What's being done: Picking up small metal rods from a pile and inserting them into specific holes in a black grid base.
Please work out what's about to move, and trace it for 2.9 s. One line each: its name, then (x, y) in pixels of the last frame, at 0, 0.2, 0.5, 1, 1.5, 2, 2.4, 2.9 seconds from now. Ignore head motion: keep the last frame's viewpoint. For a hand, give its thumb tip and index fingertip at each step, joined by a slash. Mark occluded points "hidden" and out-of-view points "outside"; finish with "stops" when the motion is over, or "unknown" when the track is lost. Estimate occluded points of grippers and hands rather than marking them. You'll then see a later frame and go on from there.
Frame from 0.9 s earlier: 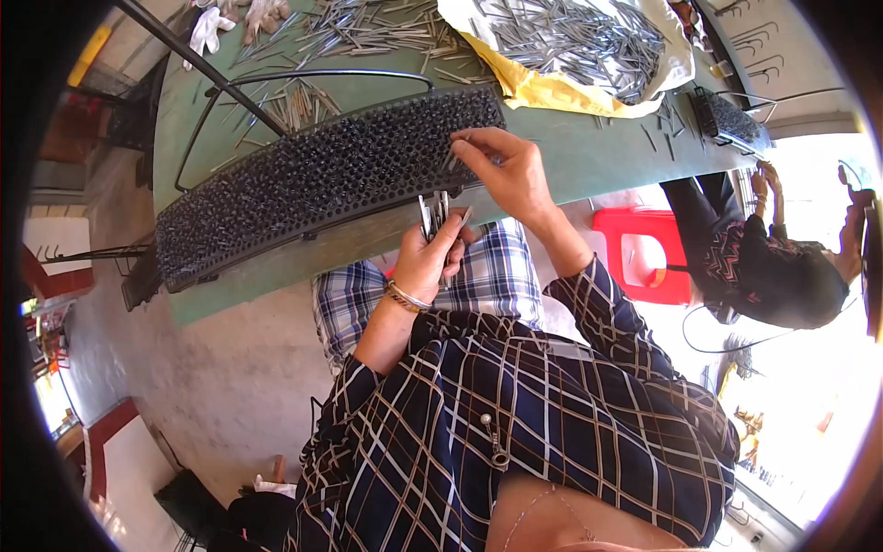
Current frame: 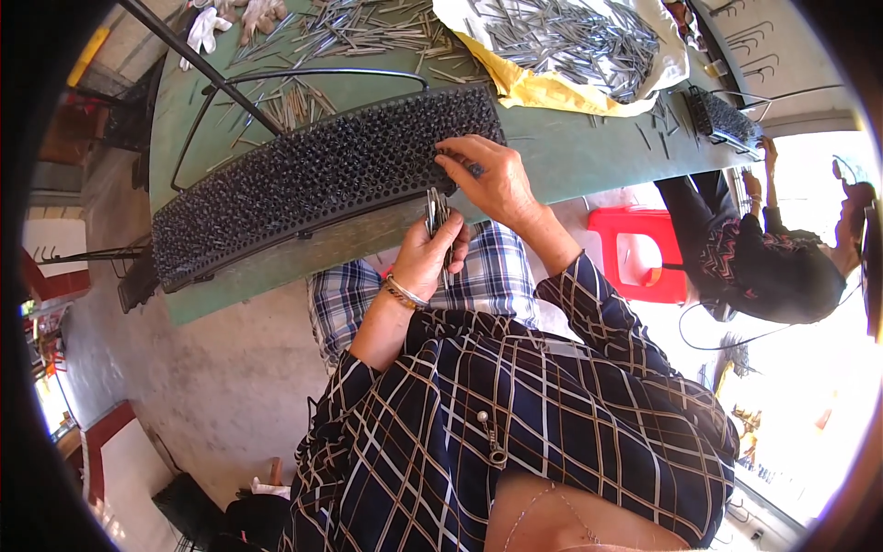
small metal rod: hidden hidden hidden hidden hidden (473, 194) (477, 168) hidden
left hand: (457, 215)/(461, 228) (455, 215)/(459, 227) (459, 216)/(462, 228) (462, 217)/(466, 231) (457, 220)/(468, 218) (476, 217)/(487, 216) (463, 210)/(474, 217) (468, 219)/(480, 225)
right hand: (446, 162)/(445, 146) (449, 160)/(448, 145) (449, 164)/(449, 151) (445, 159)/(443, 146) (457, 167)/(460, 153) (475, 172)/(473, 173) (488, 144)/(482, 141) (475, 147)/(469, 134)

